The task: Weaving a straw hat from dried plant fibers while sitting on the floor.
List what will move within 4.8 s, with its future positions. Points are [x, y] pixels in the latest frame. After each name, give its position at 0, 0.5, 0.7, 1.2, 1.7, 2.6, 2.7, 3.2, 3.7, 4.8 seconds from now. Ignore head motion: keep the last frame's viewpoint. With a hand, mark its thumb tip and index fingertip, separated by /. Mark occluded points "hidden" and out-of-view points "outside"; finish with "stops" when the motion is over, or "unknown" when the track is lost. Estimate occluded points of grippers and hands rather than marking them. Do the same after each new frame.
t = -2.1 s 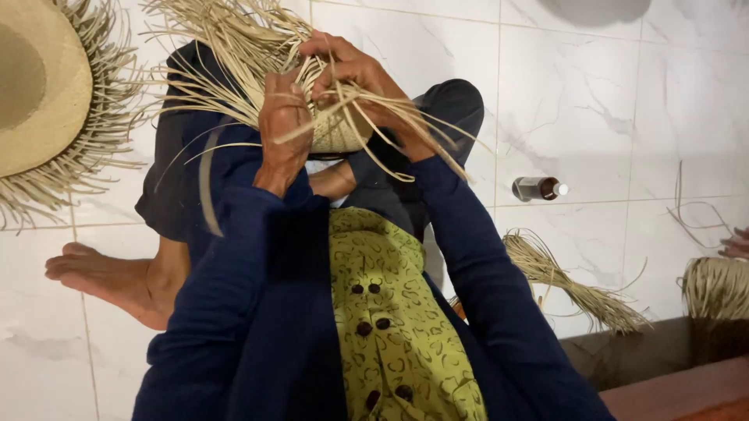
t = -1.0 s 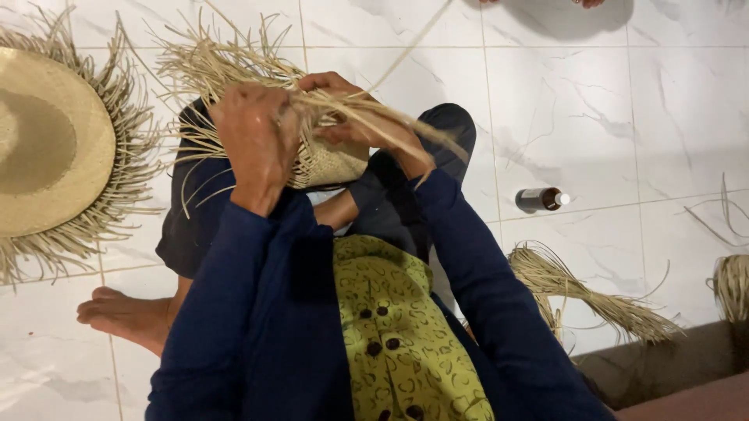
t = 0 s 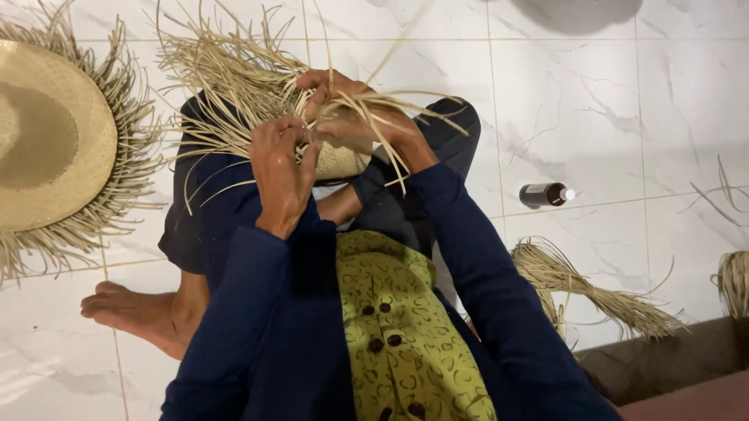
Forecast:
partly woven straw hat crown with loose fibers: [300, 115] [303, 117] [302, 114] [295, 112] [299, 110] [308, 123] [305, 120] [308, 123] [309, 124] [307, 132]
left hand: [319, 149]/[309, 144] [313, 118]/[299, 118] [308, 141]/[310, 138] [282, 111]/[283, 111] [301, 132]/[290, 127] [300, 122]/[293, 129] [291, 116]/[294, 120] [303, 122]/[286, 122] [293, 106]/[287, 106] [290, 133]/[290, 135]
right hand: [317, 135]/[299, 88] [328, 110]/[305, 98] [345, 134]/[304, 79] [302, 125]/[296, 74] [306, 116]/[311, 50] [314, 123]/[313, 68] [312, 102]/[307, 69] [313, 126]/[310, 74] [307, 111]/[305, 86] [311, 118]/[313, 82]

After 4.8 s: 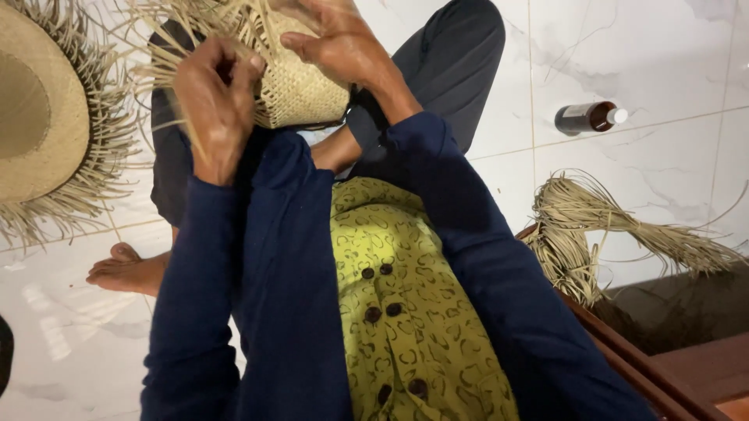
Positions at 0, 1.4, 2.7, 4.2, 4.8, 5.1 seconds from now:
left hand: [254, 65]/[253, 68] [259, 32]/[254, 41] [270, 68]/[242, 10] [269, 108]/[247, 92] [271, 20]/outside outside
right hand: [284, 40]/outside [302, 30]/[275, 24] [283, 45]/[290, 28] unknown

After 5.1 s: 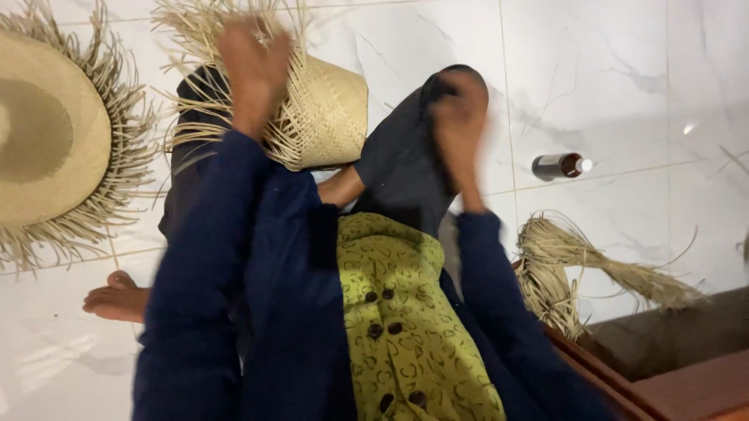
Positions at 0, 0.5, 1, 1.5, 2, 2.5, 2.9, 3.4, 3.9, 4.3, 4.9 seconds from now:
partly woven straw hat crown with loose fibers: [300, 101] [290, 96] [298, 102] [302, 101] [291, 95] [299, 88] [295, 86] [301, 90] [302, 83] [297, 86] [303, 81]
brown bottle with white cap: [561, 166] [558, 154] [443, 109] [323, 33] [325, 63] [336, 124] [326, 25] [343, 44] [348, 121] [338, 75] [392, 65]
left hand: [287, 44]/[273, 45] [269, 117]/[252, 104] [285, 104]/[272, 81] [296, 103]/[299, 111] [293, 99]/[297, 110] [289, 97]/[295, 113] [290, 93]/[291, 110] [290, 97]/[299, 114] [291, 88]/[298, 106] [289, 95]/[293, 110] [298, 98]/[286, 80]
right hand: [449, 109]/[459, 80] [545, 149]/[588, 152] [435, 124]/[466, 91] [352, 5]/[333, 21] [359, 69]/[366, 36] [372, 142]/[371, 93] [381, 13]/[356, 18] [375, 27]/[361, 31] [369, 126]/[366, 98] [385, 68]/[363, 55] [428, 39]/[406, 52]

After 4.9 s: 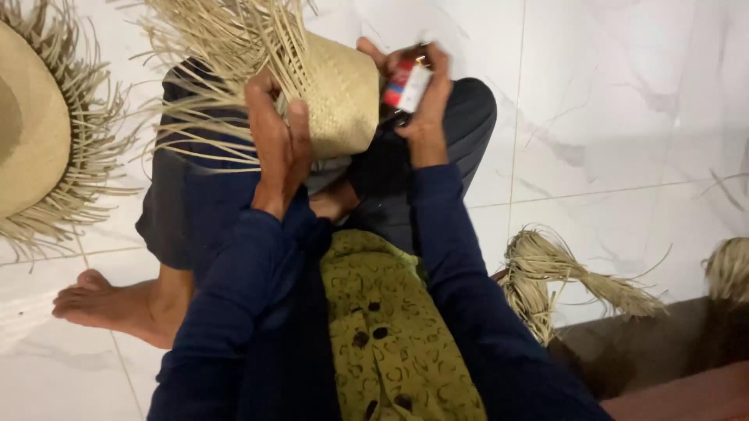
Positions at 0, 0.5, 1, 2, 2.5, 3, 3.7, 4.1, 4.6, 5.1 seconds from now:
partly woven straw hat crown with loose fibers: [304, 84] [312, 102] [311, 98] [317, 90] [316, 84] [320, 91] [296, 88] [303, 77] [309, 71] [312, 79]
brown bottle with white cap: [408, 84] [406, 106] [369, 42] [393, 116] [384, 164] [370, 169] [543, 149] [538, 171] [554, 174] [554, 174]
left hand: [298, 103]/[284, 79] [302, 83]/[295, 84] [301, 80]/[299, 87] [289, 75]/[296, 83] [284, 66]/[291, 79] [288, 75]/[295, 90] [292, 25]/[271, 21] [294, 99]/[290, 59] [302, 86]/[295, 74] [290, 105]/[297, 88]
right hand: [441, 46]/[416, 56] [430, 75]/[396, 79] [452, 242]/[433, 220] [373, 97]/[395, 64] [376, 155]/[380, 114] [369, 177]/[373, 119] [543, 133]/[568, 133] [538, 156]/[559, 158] [445, 81]/[428, 63] [388, 69]/[367, 52]

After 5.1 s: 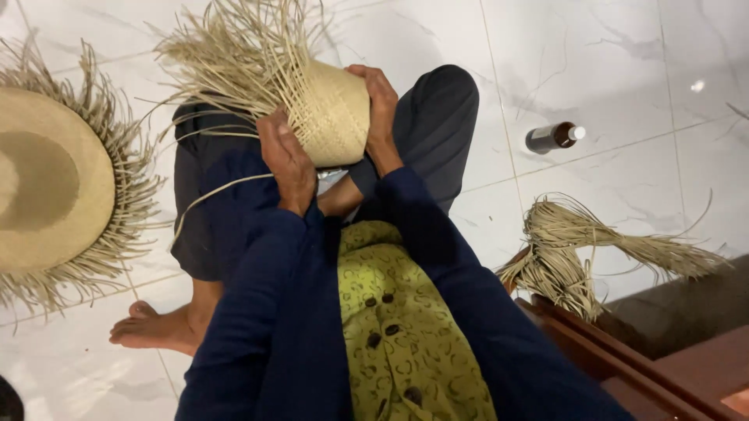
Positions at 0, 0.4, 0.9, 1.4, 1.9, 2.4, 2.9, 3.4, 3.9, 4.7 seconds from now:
left hand: [284, 126]/[288, 112] [302, 130]/[291, 102] [310, 124]/[309, 122] [314, 126]/[310, 119] [314, 124]/[317, 116] [318, 126]/[314, 122] [312, 123]/[304, 103] [308, 111]/[311, 110] [312, 110]/[305, 99] [308, 120]/[303, 100]
right hand: [369, 80]/[349, 71] [372, 89]/[353, 70] [332, 119]/[319, 116] [318, 102]/[317, 96] [337, 122]/[334, 138] [329, 106]/[330, 105] [406, 71]/[402, 66] [317, 120]/[310, 111] [365, 76]/[357, 77] [353, 90]/[336, 89]

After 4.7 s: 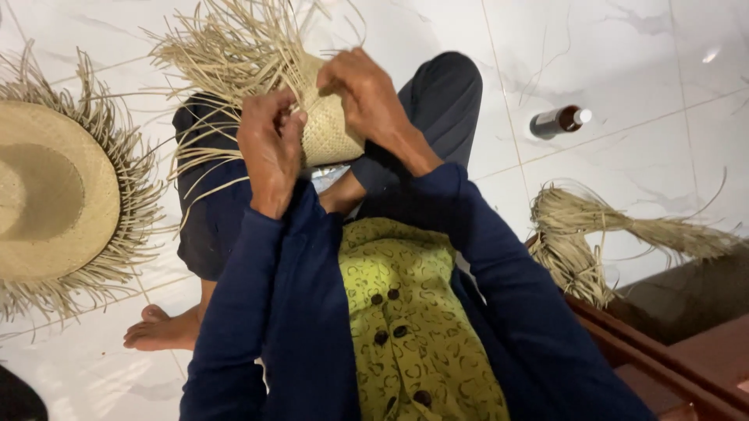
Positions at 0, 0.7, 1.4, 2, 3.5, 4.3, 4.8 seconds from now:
partly woven straw hat crown with loose fibers: [300, 101] [290, 106] [298, 104] [310, 106] [313, 108] [316, 113] [318, 112]
left hand: [300, 119]/[292, 100] [298, 124]/[296, 118] [300, 125]/[300, 117] [314, 121]/[307, 122] [316, 125]/[314, 110] [318, 117]/[315, 113] [316, 116]/[316, 110]
right hand: [343, 86]/[325, 86] [311, 109]/[315, 109] [331, 102]/[308, 117] [335, 109]/[337, 113] [352, 91]/[338, 90] [356, 105]/[350, 114] [347, 101]/[326, 109]

